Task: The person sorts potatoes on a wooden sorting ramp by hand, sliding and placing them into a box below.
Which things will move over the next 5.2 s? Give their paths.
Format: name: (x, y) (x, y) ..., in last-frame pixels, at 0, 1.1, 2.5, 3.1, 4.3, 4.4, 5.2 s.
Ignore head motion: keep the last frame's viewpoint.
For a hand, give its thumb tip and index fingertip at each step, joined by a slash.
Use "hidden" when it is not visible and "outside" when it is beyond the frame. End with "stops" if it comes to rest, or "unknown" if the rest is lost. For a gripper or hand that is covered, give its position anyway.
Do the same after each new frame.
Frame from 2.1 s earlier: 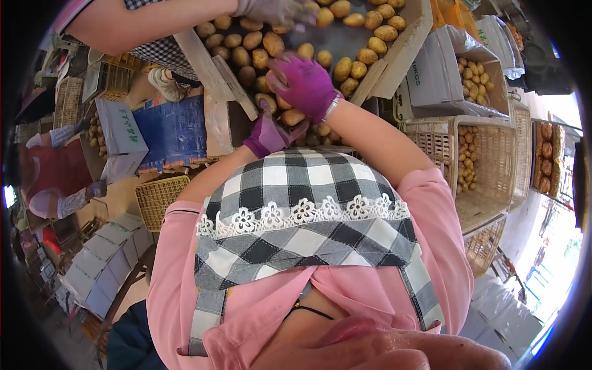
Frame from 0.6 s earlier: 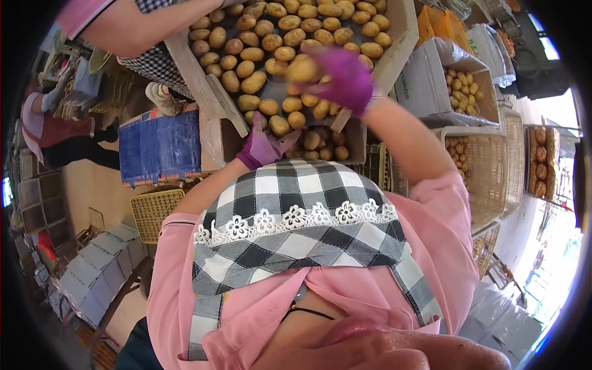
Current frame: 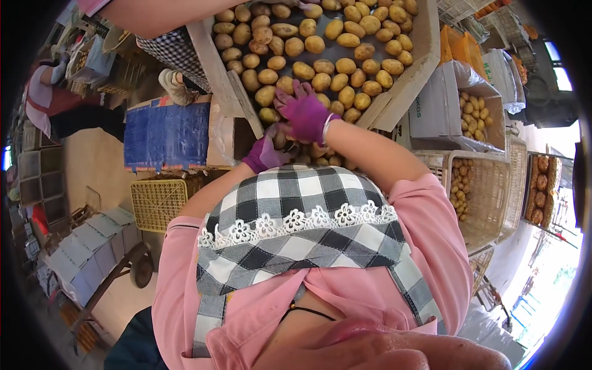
left hand: (294, 149)/(285, 121) (281, 122)/(296, 125) (286, 108)/(311, 117) (284, 93)/(311, 116) (219, 180)/(222, 176) (201, 203)/(203, 196) (270, 282)/(269, 283)
right hand: (281, 112)/(274, 93) (287, 112)/(283, 88) (312, 165)/(316, 151) (331, 91)/(332, 69) (292, 120)/(285, 102) (290, 115)/(282, 97) (276, 95)/(269, 68)

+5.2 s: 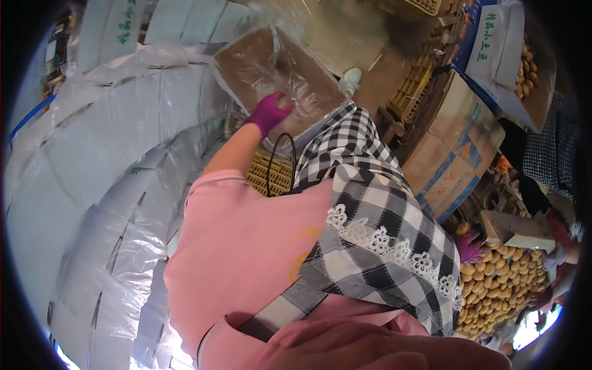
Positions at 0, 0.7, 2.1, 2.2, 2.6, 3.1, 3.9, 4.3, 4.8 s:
white cardboard box with plastic liner: (278, 85) (377, 104) (448, 230) (443, 220) (434, 209) (449, 230) stops
left hand: (298, 108)/(286, 99) (385, 125)/(373, 110) (460, 187)/(467, 181) (456, 170)/(459, 161) (452, 157)/(456, 154) (460, 209)/(455, 200) (438, 199)/(443, 196) (473, 210)/(454, 210) (476, 222)/(454, 217)
right hand: (480, 227)/(493, 234) (470, 224)/(482, 228) (470, 217)/(484, 221) (468, 218)/(484, 225) (470, 250)/(473, 261) (469, 278)/(461, 291) (459, 263)/(467, 265) (479, 208)/(490, 217) (474, 236)/(475, 252)

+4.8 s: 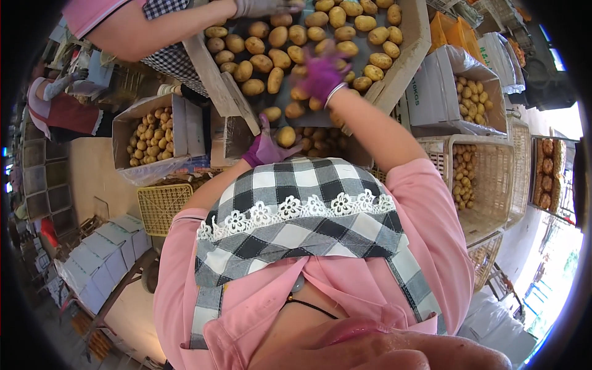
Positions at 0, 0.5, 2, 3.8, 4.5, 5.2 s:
left hand: (270, 118)/(294, 121) (275, 122)/(296, 127) (290, 141)/(298, 130) (273, 120)/(284, 121) (279, 132)/(285, 129) (270, 114)/(298, 124)
right hand: (296, 80)/(315, 51) (330, 84)/(322, 69) (307, 97)/(288, 90) (347, 34)/(373, 21) (302, 75)/(311, 59) (274, 96)/(281, 81)

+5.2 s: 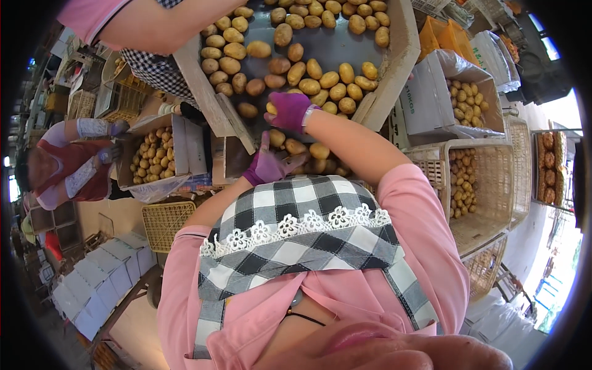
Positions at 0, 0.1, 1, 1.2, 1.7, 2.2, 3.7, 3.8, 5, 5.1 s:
yellow potato: (275, 107) (308, 88) hidden hidden hidden hidden hidden hidden hidden hidden
left hand: (266, 132)/(295, 140) (259, 131)/(291, 140) (256, 140)/(275, 138) (248, 139)/(278, 138) (293, 159)/(297, 153) (282, 138)/(294, 140) (282, 146)/(294, 146) (280, 142)/(295, 147) (286, 144)/(299, 142) (294, 162)/(297, 149)
right hand: (269, 115)/(275, 99) (307, 97)/(315, 75) (349, 10)/outside (275, 37)/(292, 11) (305, 70)/(311, 59) (346, 58)/(348, 57) (297, 87)/(295, 69) (280, 84)/(284, 67) (261, 124)/(262, 104) (263, 126)/(256, 112)

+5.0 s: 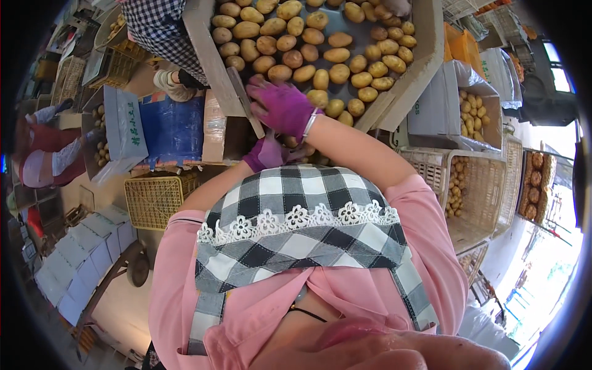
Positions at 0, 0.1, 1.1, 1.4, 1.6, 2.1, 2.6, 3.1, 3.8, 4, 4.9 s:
white cardboard box with plastic liner: hidden hidden hidden hidden hidden hidden (256, 245) (266, 258) (177, 231) (201, 218) (218, 186)
left hand: (290, 129)/(302, 128) (294, 148)/(298, 135) (294, 143)/(279, 118) (283, 141)/(283, 129) (256, 148)/(255, 133) (231, 192)/(226, 182) (220, 229)/(217, 221) (263, 273)/(264, 274) (206, 239)/(201, 237) (206, 244)/(198, 242) (250, 188)/(243, 186)
right hand: (266, 104)/(269, 83) (269, 107)/(263, 91) (308, 89)/(329, 64) (278, 114)/(272, 85) (291, 113)/(283, 89) (315, 104)/(320, 68) (285, 104)/(281, 78) (304, 71)/(302, 56) (291, 99)/(282, 83) (280, 106)/(271, 90) (274, 112)/(266, 96)

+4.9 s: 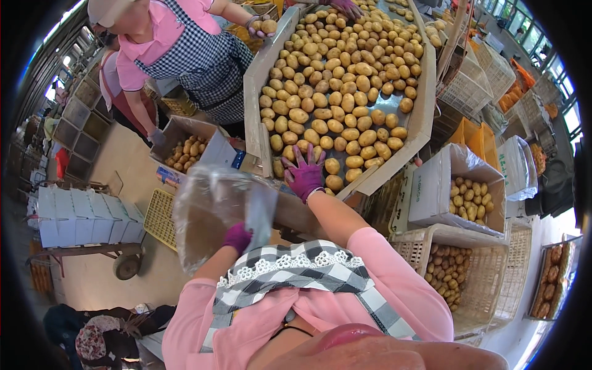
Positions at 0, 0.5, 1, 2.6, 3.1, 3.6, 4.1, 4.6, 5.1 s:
white cardboard box with plastic liner: (227, 217) (260, 188) (269, 186) (300, 203) stops
yellow potato: hidden hidden hidden hidden hidden hidden (333, 140) (457, 115) hidden
left hand: (252, 233)/(247, 230) (286, 232)/(293, 229) (237, 182)/(236, 177) (289, 174)/(312, 193) (291, 181)/(303, 178) (273, 170)/(304, 181) (294, 209)/(298, 199) (280, 169)/(304, 194) (295, 191)/(296, 194)
right hand: (286, 172)/(284, 159) (287, 173)/(284, 160) (295, 178)/(290, 165) (361, 139)/(378, 125) (392, 108)/(398, 102) (272, 138)/(264, 121) (326, 146)/(334, 131) (450, 111)/(460, 97) (275, 120)/(282, 103)

